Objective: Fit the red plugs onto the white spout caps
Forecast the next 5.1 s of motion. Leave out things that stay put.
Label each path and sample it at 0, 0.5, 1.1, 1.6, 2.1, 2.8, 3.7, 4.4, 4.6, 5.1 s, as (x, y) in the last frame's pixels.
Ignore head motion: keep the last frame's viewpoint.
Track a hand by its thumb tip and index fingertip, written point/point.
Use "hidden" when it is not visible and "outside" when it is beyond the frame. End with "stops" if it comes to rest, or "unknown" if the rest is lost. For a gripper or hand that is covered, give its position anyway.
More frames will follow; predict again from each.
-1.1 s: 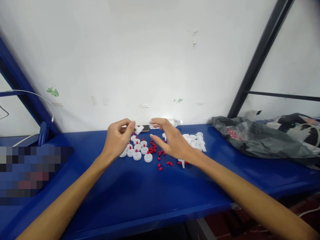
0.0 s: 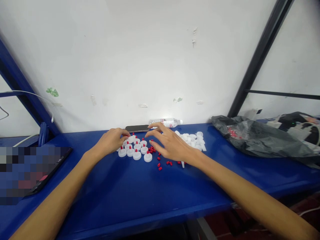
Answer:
white spout cap: hidden hidden hidden hidden hidden hidden (182, 152) (178, 149) (178, 148) (178, 144)
left hand: (127, 136)/(130, 138) (126, 139)/(131, 140) (126, 138)/(130, 140) (130, 131)/(133, 131) (162, 170)/(162, 166) (160, 166)/(160, 168) (161, 164)/(161, 164) (161, 163)/(161, 164) (160, 162)/(161, 163) (158, 155)/(160, 157)
right hand: (153, 142)/(146, 138) (154, 142)/(148, 140) (158, 137)/(153, 135) (168, 140)/(168, 141) (181, 162)/(175, 154) (184, 156)/(173, 155) (186, 164)/(175, 160) (179, 159)/(171, 154) (179, 160)/(171, 152) (176, 156)/(169, 151)

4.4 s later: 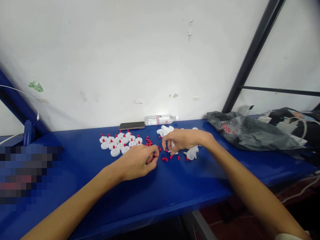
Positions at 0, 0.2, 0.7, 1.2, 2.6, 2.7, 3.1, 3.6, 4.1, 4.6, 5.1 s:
white spout cap: (173, 145) (173, 144) (173, 141) (172, 138) (154, 135) (153, 135) (149, 132) (151, 133) (152, 133) (151, 133) (146, 161)
small red plug: (154, 155) (154, 156) (154, 150) (151, 141) (150, 135) (150, 135) hidden hidden hidden hidden (146, 151)
left hand: (155, 160)/(156, 161) (155, 159)/(156, 160) (152, 152)/(155, 154) (151, 142)/(155, 143) (150, 135)/(150, 135) (149, 135)/(150, 134) (149, 140)/(153, 136) (147, 138)/(152, 136) (147, 138)/(151, 136) (148, 138)/(151, 138) (152, 156)/(145, 158)
right hand: (174, 155)/(166, 151) (174, 156)/(166, 149) (171, 153)/(164, 147) (168, 149)/(160, 143) (151, 133)/(159, 138) (150, 134)/(154, 138) (146, 142)/(149, 138) (145, 140)/(149, 142) (144, 139)/(156, 143) (144, 139)/(152, 144) (164, 140)/(166, 138)

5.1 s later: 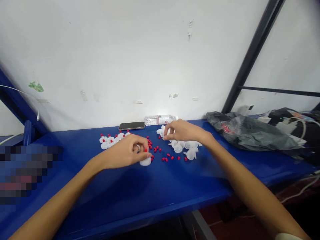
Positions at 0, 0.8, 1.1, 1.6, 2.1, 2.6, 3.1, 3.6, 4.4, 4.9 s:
white spout cap: (146, 161) (135, 164) stops
small red plug: (146, 151) hidden hidden hidden hidden hidden (135, 159) stops
white spout cap: hidden (176, 142) (174, 141) (171, 142) (167, 139) (162, 136) (157, 138) (155, 137) (153, 135) (152, 137)
small red plug: hidden hidden hidden hidden (152, 155) (150, 145) (148, 136) (149, 134) (147, 130) (146, 131)
left hand: (152, 156)/(144, 158) (149, 153)/(144, 156) (151, 159)/(148, 159) (150, 160)/(148, 162) (149, 156)/(148, 157) (150, 145)/(152, 147) (149, 135)/(149, 136) (150, 134)/(150, 134) (150, 135)/(152, 131) (149, 137)/(151, 132)
right hand: (164, 140)/(165, 138) (179, 149)/(175, 145) (180, 148)/(175, 146) (172, 141)/(167, 142) (170, 140)/(166, 139) (164, 137)/(157, 138) (157, 147)/(154, 142) (154, 145)/(153, 137) (149, 144)/(142, 131) (147, 143)/(142, 135)

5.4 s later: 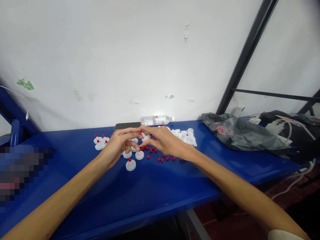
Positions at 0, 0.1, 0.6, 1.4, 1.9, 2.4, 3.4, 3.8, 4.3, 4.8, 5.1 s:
white spout cap: (146, 139) (145, 138) (144, 129) (141, 131) (114, 157) (114, 163) stops
white spout cap: hidden hidden hidden hidden hidden hidden hidden hidden (173, 142) (155, 137) (153, 139)
left hand: (141, 135)/(143, 131) (142, 135)/(144, 133) (141, 130)/(140, 133) (138, 132)/(140, 135) (121, 152)/(118, 156) (133, 142)/(133, 146) (148, 155)/(148, 158) (150, 154)/(152, 156) (148, 143)/(147, 143) (145, 141)/(146, 140) (148, 142)/(148, 142)
right hand: (144, 142)/(137, 137) (143, 143)/(137, 138) (142, 137)/(140, 123) (140, 135)/(136, 127) (155, 125)/(155, 129) (162, 145)/(162, 139) (162, 144)/(162, 140) (171, 154)/(166, 147) (177, 149)/(170, 147) (161, 136)/(153, 137) (157, 137)/(149, 139)

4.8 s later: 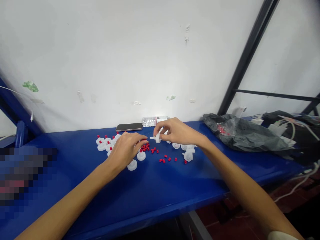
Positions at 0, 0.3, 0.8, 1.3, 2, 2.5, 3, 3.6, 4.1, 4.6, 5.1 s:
white spout cap: (158, 138) (155, 140) (148, 139) (147, 141) (145, 140) (145, 139) (145, 138) (145, 138) (131, 129) (106, 127) (110, 134)
small red plug: (147, 139) (149, 141) (145, 133) (144, 134) (145, 133) (145, 133) (145, 130) (145, 130) (128, 123) (107, 123) (110, 129)
left hand: (147, 141)/(148, 140) (150, 143)/(150, 143) (146, 133)/(144, 131) (145, 134)/(138, 126) (140, 131)/(144, 126) (144, 135)/(147, 130) (150, 141)/(149, 145) (149, 139)/(151, 145) (139, 130)/(140, 128) (116, 127)/(113, 124) (113, 131)/(112, 132)
right hand: (163, 137)/(155, 137) (159, 138)/(151, 140) (150, 142)/(145, 131) (146, 146)/(140, 133) (146, 144)/(143, 134) (148, 141)/(144, 134) (146, 140)/(143, 130) (145, 141)/(142, 131) (144, 140)/(139, 126) (146, 141)/(139, 139) (146, 144)/(140, 144)

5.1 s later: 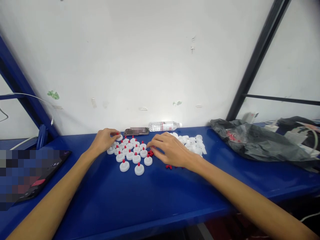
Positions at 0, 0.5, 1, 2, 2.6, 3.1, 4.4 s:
white spout cap: hidden hidden hidden hidden (178, 145) (172, 144) (153, 146)
small red plug: hidden hidden hidden (170, 167) (170, 167) (170, 167) (150, 139)
left hand: (122, 135)/(121, 136) (120, 136)/(121, 136) (123, 138)/(122, 138) (139, 133)/(142, 131) (169, 166)/(170, 167) (167, 165)/(169, 167) (152, 138)/(151, 138)
right hand: (153, 149)/(148, 149) (155, 147)/(150, 146) (161, 136)/(156, 136) (173, 139)/(174, 138) (181, 153)/(182, 149) (173, 144)/(168, 143) (155, 147)/(149, 147)

